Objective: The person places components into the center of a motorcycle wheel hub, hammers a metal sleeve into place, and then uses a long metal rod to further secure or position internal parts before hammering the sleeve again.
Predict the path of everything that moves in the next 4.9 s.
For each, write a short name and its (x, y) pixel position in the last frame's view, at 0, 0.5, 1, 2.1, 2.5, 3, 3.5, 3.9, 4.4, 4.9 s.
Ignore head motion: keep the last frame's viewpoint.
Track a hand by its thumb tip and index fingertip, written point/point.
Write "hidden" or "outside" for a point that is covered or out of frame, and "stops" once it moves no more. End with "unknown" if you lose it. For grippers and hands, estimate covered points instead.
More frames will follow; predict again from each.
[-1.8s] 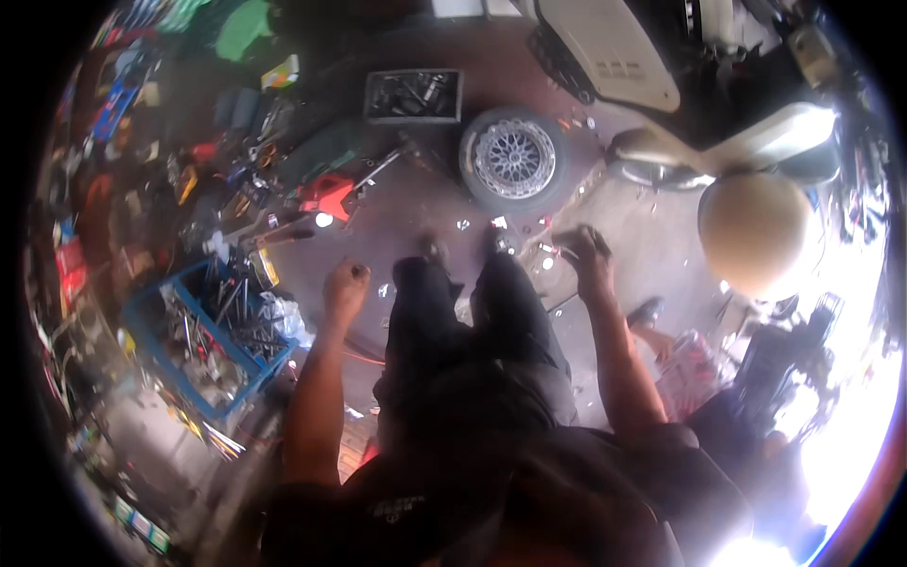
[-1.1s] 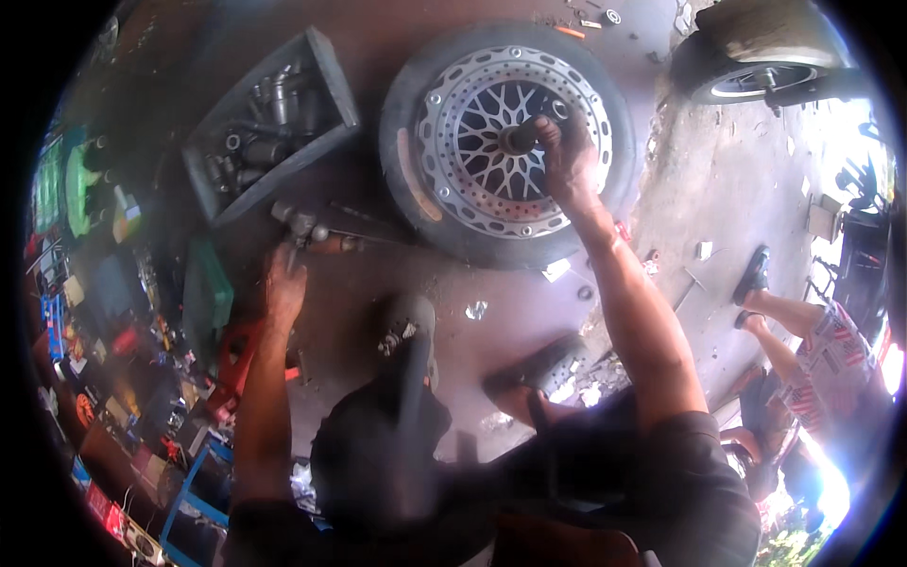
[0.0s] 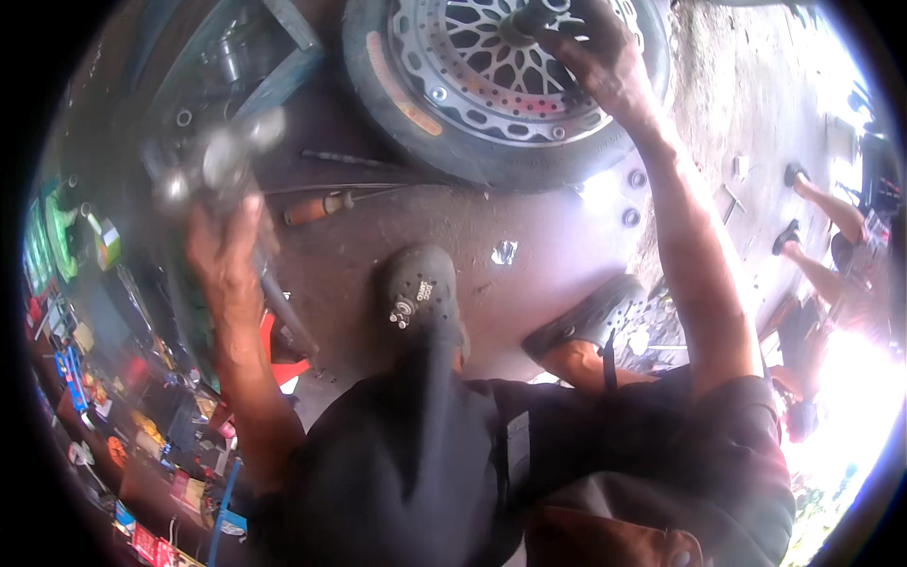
ball-peen hammer: (222, 167) (349, 54) outside outside outside outside outside outside (298, 249) (313, 253)
long steel socket: (533, 17) (537, 15) (541, 14) (547, 27) (534, 2) (541, 13) (545, 14) (554, 15) (505, 256) (516, 282)
dark seal ring: (631, 217) (631, 217) (631, 217) (631, 217) (631, 217) (631, 217) (631, 217) (631, 217) (631, 217) (603, 173)
left hand: (243, 190)/(233, 172) (619, 21)/outside outside (570, 7)/outside outside outside outside (527, 25)/outside (317, 266)/(286, 256) (340, 290)/(313, 276)
right hand: (562, 46)/outside (530, 23)/outside (518, 24)/outside (514, 33)/(526, 2) (519, 25)/outside (527, 28)/outside (528, 33)/(540, 1) (535, 30)/outside (525, 281)/(521, 263) (618, 222)/(630, 210)

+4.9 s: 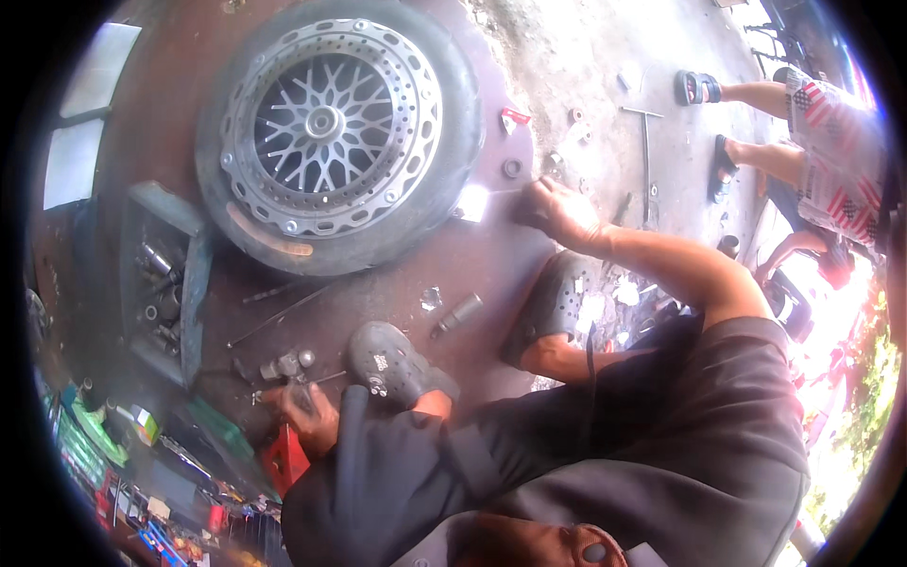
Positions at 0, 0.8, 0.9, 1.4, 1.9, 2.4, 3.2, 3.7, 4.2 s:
motorcycle wheel with tire: (335, 135) (335, 135) (335, 135) (335, 135) (335, 135) (335, 135) (332, 130) (195, 125) (414, 118)
ball-peen hammer: (289, 371) (308, 407) stops
dark seal ring: (469, 191) (327, 170) (332, 170) (332, 123) (330, 120) (330, 127) (326, 120) hidden hidden
metal spacer sleeve: (571, 139) (571, 139) (571, 139) (571, 139) (571, 139) (571, 139) (571, 139) (571, 139) (579, 156)
left hand: (323, 389)/(300, 387) (297, 183)/(306, 169) (300, 180)/(310, 168) (327, 141)/(329, 126) (318, 129)/(308, 123) (313, 124)/(311, 126) (246, 245)/(229, 251) (84, 249)/(108, 164) (483, 251)/(484, 98)
right hand: (527, 212)/(533, 194) (336, 158)/(330, 160) (340, 159)/(336, 160) (377, 136)/(371, 105) (350, 117)/(352, 113) (341, 113)/(348, 111) (328, 214)/(355, 186) (253, 39)/(241, 124) (564, 134)/(571, 143)

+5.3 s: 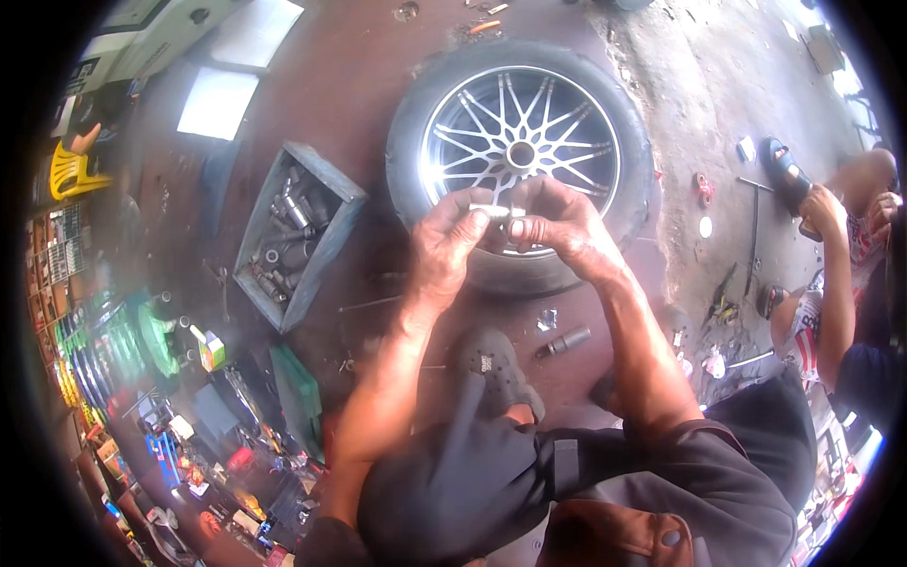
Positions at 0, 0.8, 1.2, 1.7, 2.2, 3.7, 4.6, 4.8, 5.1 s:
metal spacer sleeve: (496, 213) (489, 197) (513, 152) (516, 155) (518, 158) hidden hidden hidden hidden
small red and white box: hidden hidden hidden hidden hidden hidden (662, 169) (561, 190) (493, 207)
left hand: (485, 208)/(490, 195) (477, 197)/(474, 182) (512, 148)/(506, 142) (509, 166)/(515, 150) (507, 193)/(514, 154) (502, 298)/(530, 228) (537, 291)/(559, 238) (544, 273)/(530, 221) (471, 200)/(493, 195)
right hand: (511, 223)/(516, 202) (510, 200)/(511, 174) (570, 176)/(578, 159) (568, 180)/(575, 162) (598, 164)/(602, 149) (655, 175)/(664, 160) (653, 185)/(671, 152) (554, 220)/(569, 174) (496, 237)/(502, 191)

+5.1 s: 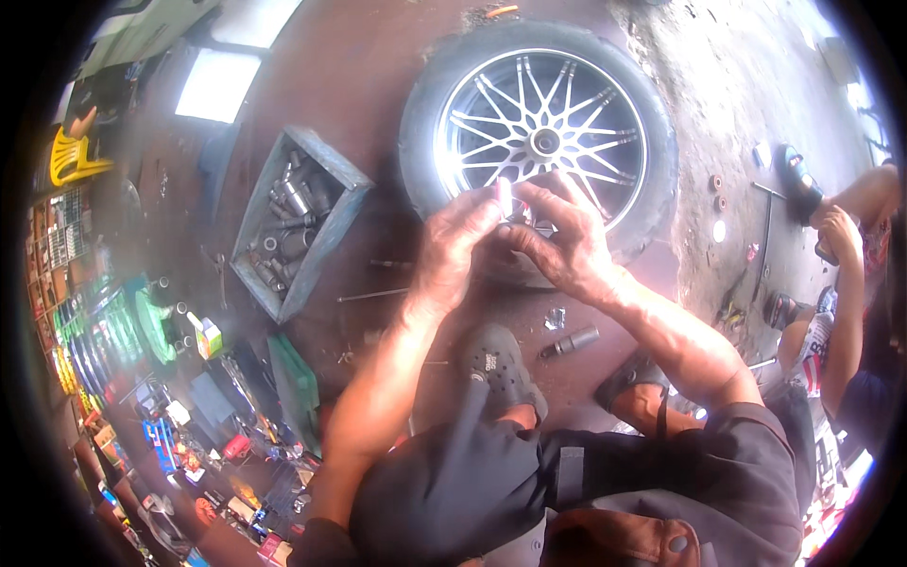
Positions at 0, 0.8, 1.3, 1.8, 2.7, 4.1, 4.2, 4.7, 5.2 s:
small red and white box: (507, 201) (507, 191) (524, 191) (550, 203) (668, 243) stops
steel wheel bearing: hidden hidden hidden hidden (579, 283) hidden hidden (554, 232) (557, 222)
red and clear plastic wrapper: hidden hidden hidden (533, 216) (573, 289) hidden hidden (523, 314) (523, 314)
left hand: (484, 193)/(506, 188) (493, 188)/(491, 170) (497, 191)/(494, 169) (544, 246)/(557, 218) (585, 289)/(585, 273) (543, 255)/(527, 264) (543, 281)/(530, 289) (556, 237)/(543, 222) (546, 233)/(546, 213)
right hand: (508, 234)/(517, 184) (521, 198)/(512, 163) (543, 184)/(518, 159) (552, 198)/(538, 190) (593, 283)/(581, 275) (546, 241)/(539, 247) (549, 235)/(538, 251) (553, 219)/(547, 220) (572, 202)/(562, 200)

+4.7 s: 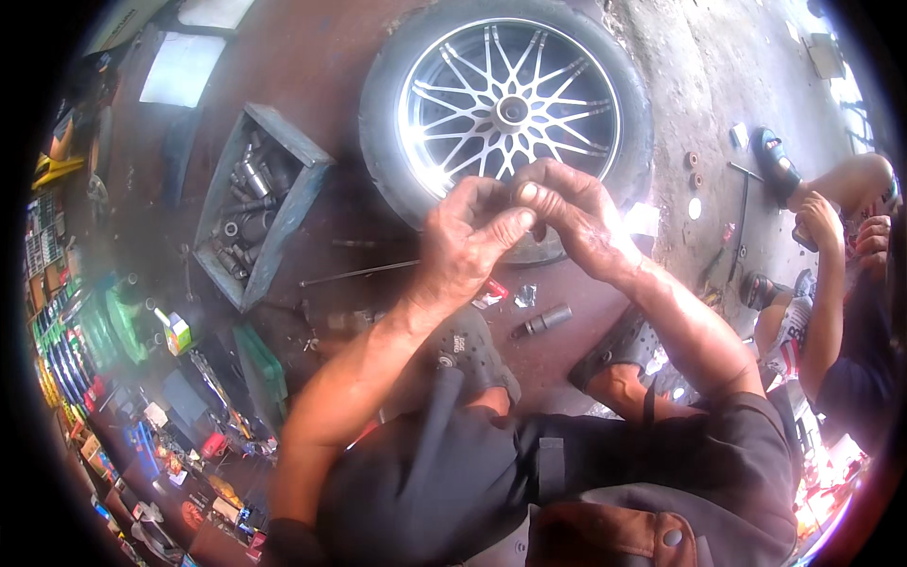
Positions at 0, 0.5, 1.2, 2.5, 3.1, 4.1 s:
ball-peen hammer: (350, 323) (350, 323) (350, 323) (350, 323) (345, 337) (536, 112)
steel wheel bearing: (522, 203) (525, 192) (517, 183) (512, 110) stops
left hand: (524, 209)/(510, 194) (514, 205)/(513, 183) (515, 198)/(511, 164) (383, 154)/(367, 141) (359, 352)/(348, 339) (479, 148)/(452, 135)
right hand: (521, 188)/(515, 191) (541, 173)/(530, 172) (531, 181)/(527, 183) (560, 134)/(564, 111) (515, 144)/(528, 104) (517, 128)/(530, 100)

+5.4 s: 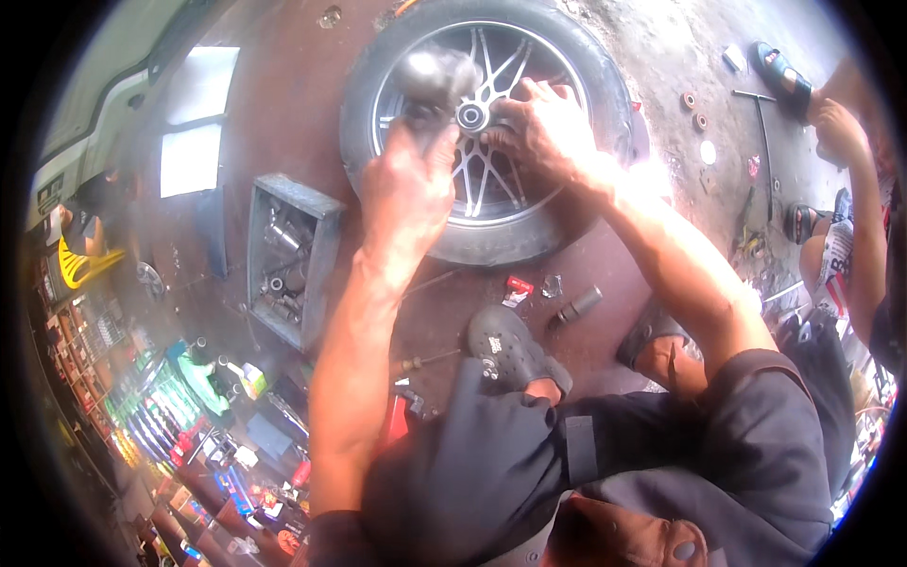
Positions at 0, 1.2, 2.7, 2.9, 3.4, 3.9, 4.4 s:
ball-peen hammer: (432, 88) (410, 92) (436, 79) (449, 115) (409, 65) (430, 96) (428, 91)
left hand: (453, 126)/(431, 122) (449, 132)/(427, 133) (454, 125)/(425, 131) (462, 146)/(432, 150) (444, 109)/(422, 121) (449, 133)/(429, 138) (460, 134)/(433, 130)

